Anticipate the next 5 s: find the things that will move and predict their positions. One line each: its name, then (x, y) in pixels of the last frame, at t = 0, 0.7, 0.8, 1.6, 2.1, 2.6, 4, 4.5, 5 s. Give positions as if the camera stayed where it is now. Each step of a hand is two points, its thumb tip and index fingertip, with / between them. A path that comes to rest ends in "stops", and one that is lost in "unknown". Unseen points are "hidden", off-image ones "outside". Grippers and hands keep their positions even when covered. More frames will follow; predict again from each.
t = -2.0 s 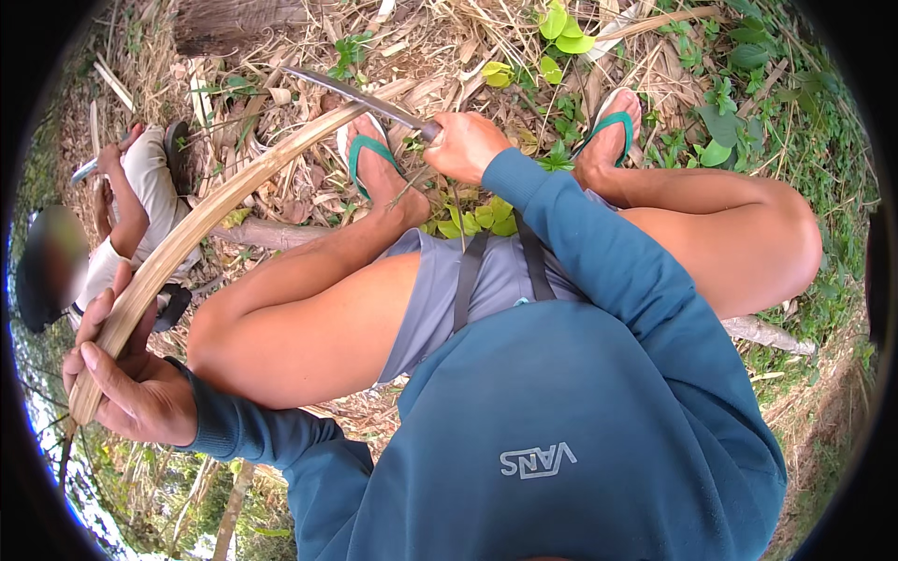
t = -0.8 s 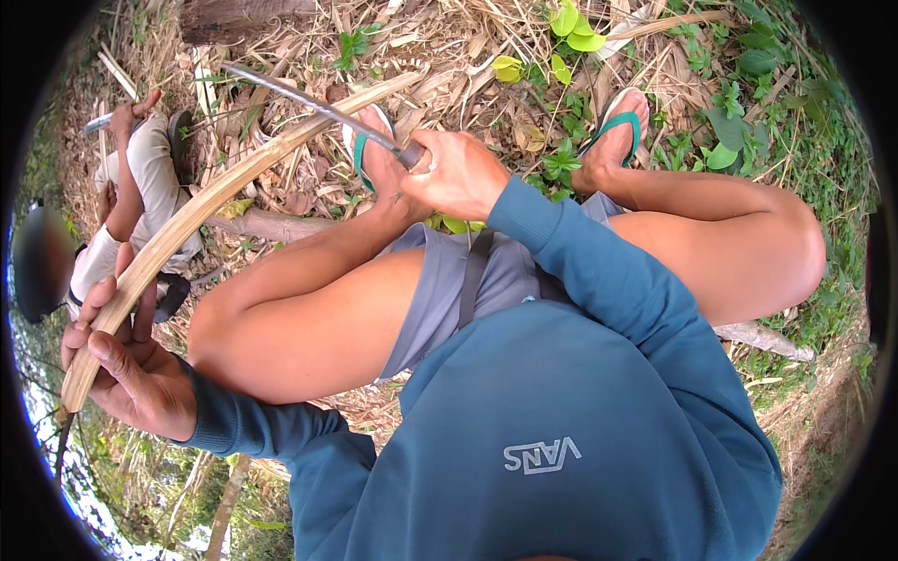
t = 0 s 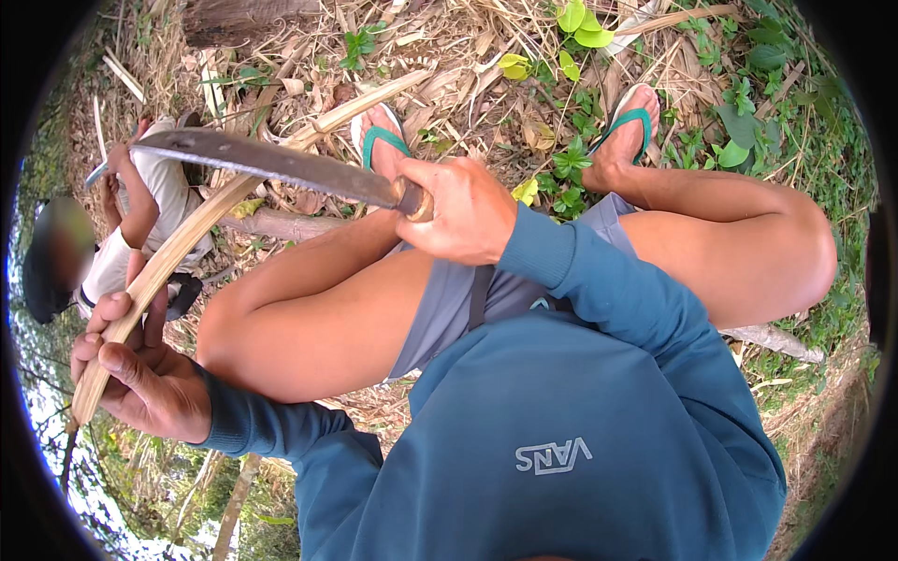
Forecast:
long split bamboo strip: (216, 205) (213, 204) (212, 207) (214, 187) (204, 195) (213, 192) (203, 188) (194, 216) (199, 212)
machete with wooden handle: (274, 163) (288, 143) (269, 173) (350, 91) (412, 70) (274, 143) (423, 76) (242, 176) (264, 155)
left hand: (100, 355)/(107, 329) (98, 346)/(103, 321) (97, 349)/(103, 325) (87, 332)/(91, 305) (88, 331)/(90, 306) (90, 321)/(99, 305) (84, 310)/(95, 296) (96, 335)/(101, 314) (94, 337)/(95, 319)
right hand: (412, 214)/(411, 195) (414, 199)/(415, 177) (409, 207)/(410, 185) (436, 149)/(446, 140) (460, 132)/(472, 129) (399, 197)/(395, 176) (475, 132)/(484, 128) (388, 199)/(382, 175) (396, 198)/(389, 170)

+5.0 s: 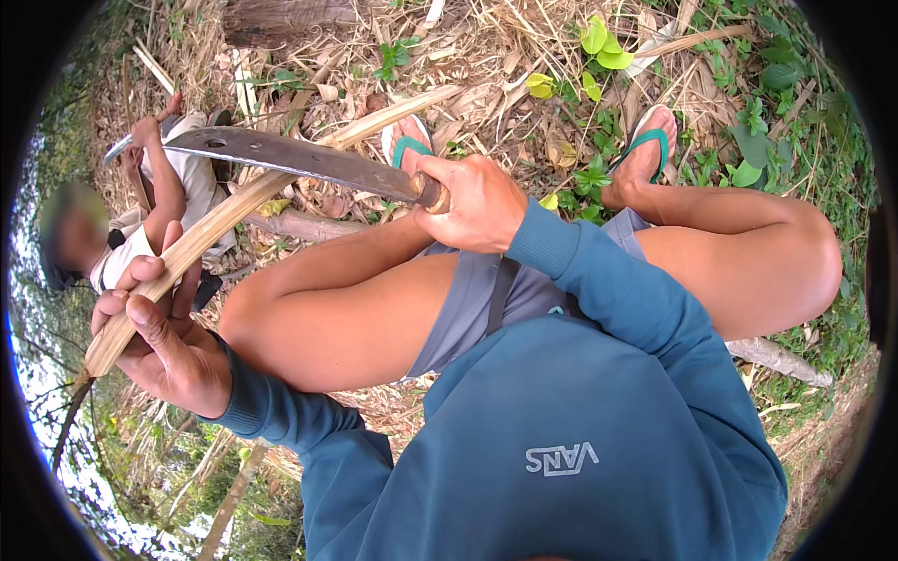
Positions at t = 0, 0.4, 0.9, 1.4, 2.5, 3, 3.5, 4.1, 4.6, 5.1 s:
long split bamboo strip: (241, 203) (253, 207) (254, 203) (250, 201) (267, 201) (257, 200) (263, 201) (273, 197) (249, 205) (262, 207)
machete with wooden handle: (302, 158) (278, 163) (283, 162) (306, 142) (298, 161) (358, 120) (333, 137) (397, 107) (434, 86) (341, 136)
left hand: (125, 308)/(127, 292) (136, 323)/(131, 302) (131, 316)/(128, 296) (128, 313)/(128, 295) (137, 333)/(142, 312) (133, 312)/(129, 296) (137, 328)/(132, 309) (140, 329)/(138, 309) (136, 315)/(137, 300) (142, 324)/(138, 309)
right hand: (425, 207)/(419, 181) (419, 217)/(423, 193) (421, 202)/(423, 184) (427, 192)/(423, 170) (434, 202)/(434, 183) (443, 172)/(448, 159) (444, 192)/(450, 173) (470, 166)/(480, 156) (485, 150)/(492, 144) (430, 209)/(444, 186)

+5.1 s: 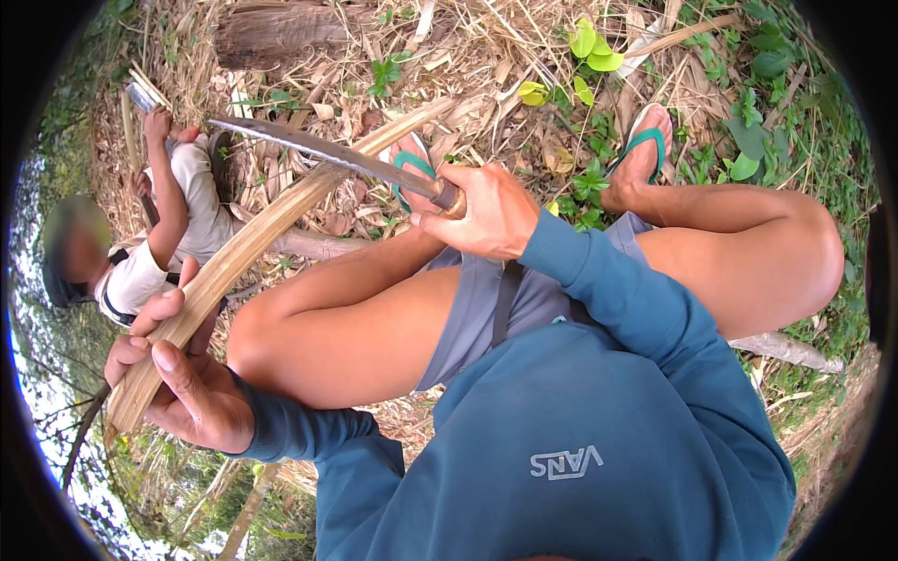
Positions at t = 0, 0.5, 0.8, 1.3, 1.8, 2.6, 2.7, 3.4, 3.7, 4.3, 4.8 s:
long split bamboo strip: (261, 230) (250, 250) (247, 258) (258, 224) (263, 228) (255, 227) (251, 230) (250, 225) (251, 225) (268, 202) (247, 215)
machete with wooden handle: (337, 154) (263, 215) (266, 224) (341, 140) (333, 149) (407, 111) (432, 95) (321, 129) (348, 133) (278, 219) (336, 140)
left hand: (149, 349)/(145, 334) (152, 352)/(145, 343) (155, 357)/(149, 348) (144, 340)/(146, 330) (152, 346)/(158, 343) (137, 340)/(141, 335) (136, 337)/(140, 333) (137, 342)/(150, 324) (139, 347)/(148, 328) (132, 344)/(140, 324) (121, 325)/(127, 309)
right hand: (429, 222)/(442, 199) (422, 228)/(423, 205) (422, 230)/(426, 211) (435, 197)/(439, 185) (440, 194)/(451, 187) (472, 154)/(485, 153) (482, 144)/(493, 143) (430, 198)/(441, 186) (432, 205)/(440, 192) (429, 239)/(436, 220) (432, 211)/(441, 197)

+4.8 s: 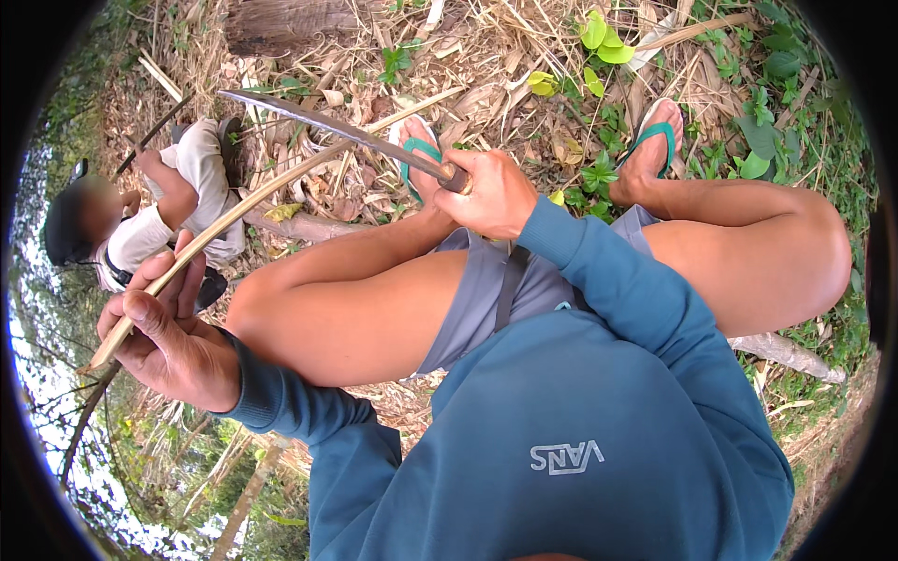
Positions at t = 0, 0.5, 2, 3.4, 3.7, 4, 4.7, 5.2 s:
long split bamboo strip: (253, 201) (263, 202) (258, 197) (254, 195) (260, 209) (258, 212) (265, 211) (246, 227)
machete with wooden handle: (342, 129) (339, 143) (363, 127) (402, 107) (378, 114) (352, 125) (372, 122) (329, 141)
left hand: (127, 306)/(133, 291) (127, 314)/(136, 299) (128, 316)/(131, 293) (129, 306)/(140, 281) (141, 322)/(142, 297) (146, 327)/(148, 311) (150, 320)/(148, 307) (156, 318)/(140, 305)
right hand: (437, 200)/(446, 186) (444, 197)/(453, 182) (451, 185)/(460, 175) (476, 162)/(489, 160) (462, 172)/(475, 167) (435, 191)/(447, 179) (457, 175)/(472, 170) (436, 197)/(444, 185)

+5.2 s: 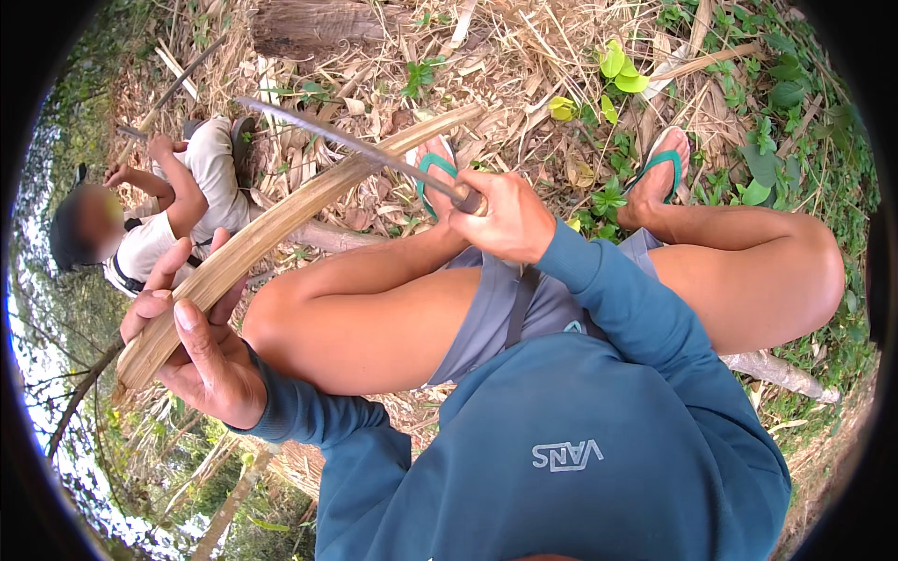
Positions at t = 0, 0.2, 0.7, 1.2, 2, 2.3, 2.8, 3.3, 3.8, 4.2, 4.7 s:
long split bamboo strip: (278, 222) (282, 217) (311, 211) (299, 212) (292, 206) (295, 213) (305, 220) (300, 205) (287, 215) (280, 220) (219, 208)
machete with wooden handle: (358, 146) (336, 158) (332, 163) (317, 170) (402, 112) (417, 112) (418, 115) (454, 104) (449, 113) (463, 121) (495, 82)
left hand: (173, 305)/(156, 289) (176, 309)/(158, 294) (179, 318)/(165, 307) (179, 315)/(166, 304) (165, 309)/(162, 296) (175, 312)/(168, 299) (179, 320)/(174, 307) (173, 307)/(173, 295) (167, 305)/(170, 292) (168, 302)/(169, 288) (127, 366)/(122, 359)
right hand: (459, 211)/(467, 200) (445, 227)/(449, 207) (454, 234)/(456, 214) (451, 228)/(458, 209) (470, 178)/(481, 174) (479, 178)/(490, 177) (486, 173)/(498, 172) (497, 166)/(504, 165) (505, 163)/(513, 159) (516, 166)/(526, 165) (512, 148)/(527, 154)

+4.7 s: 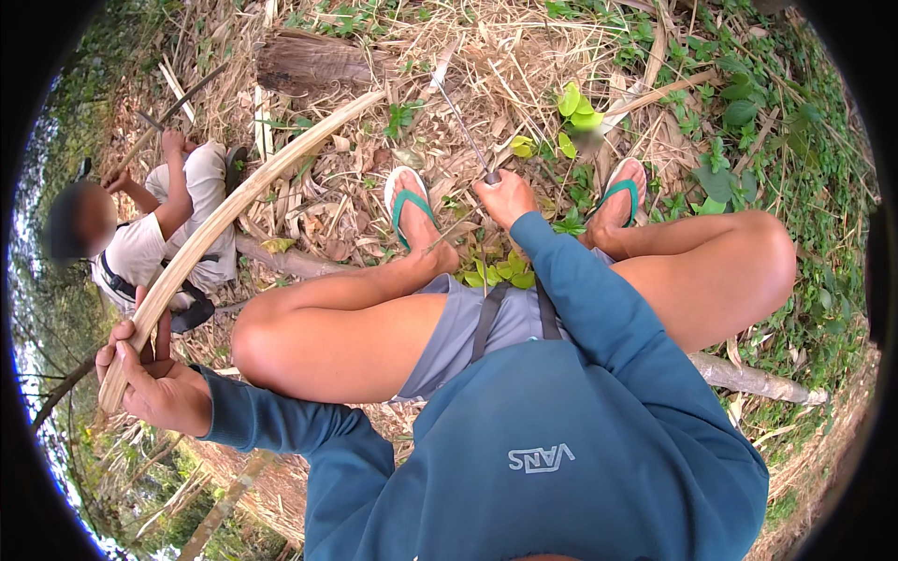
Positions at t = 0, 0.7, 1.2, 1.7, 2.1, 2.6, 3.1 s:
long split bamboo strip: (222, 216) (234, 246) (209, 229) (238, 130) (236, 120) (254, 162) (232, 189)
machete with wooden handle: (464, 126) (538, 71) (615, 7) (570, 85) (522, 109) (512, 134) hidden
left hand: (118, 344)/(114, 337) (163, 282)/(153, 270) (160, 227)/(155, 208) (144, 111)/(153, 81) (119, 143)/(142, 109) (101, 214)/(153, 186) (92, 226)/(137, 176)
right hand: (478, 185)/(492, 192) (552, 110)/(566, 124) (670, 49)/(705, 62) (655, 101)/(674, 75) (589, 99)/(600, 72) (565, 119)/(575, 92) (576, 107)/(587, 82)

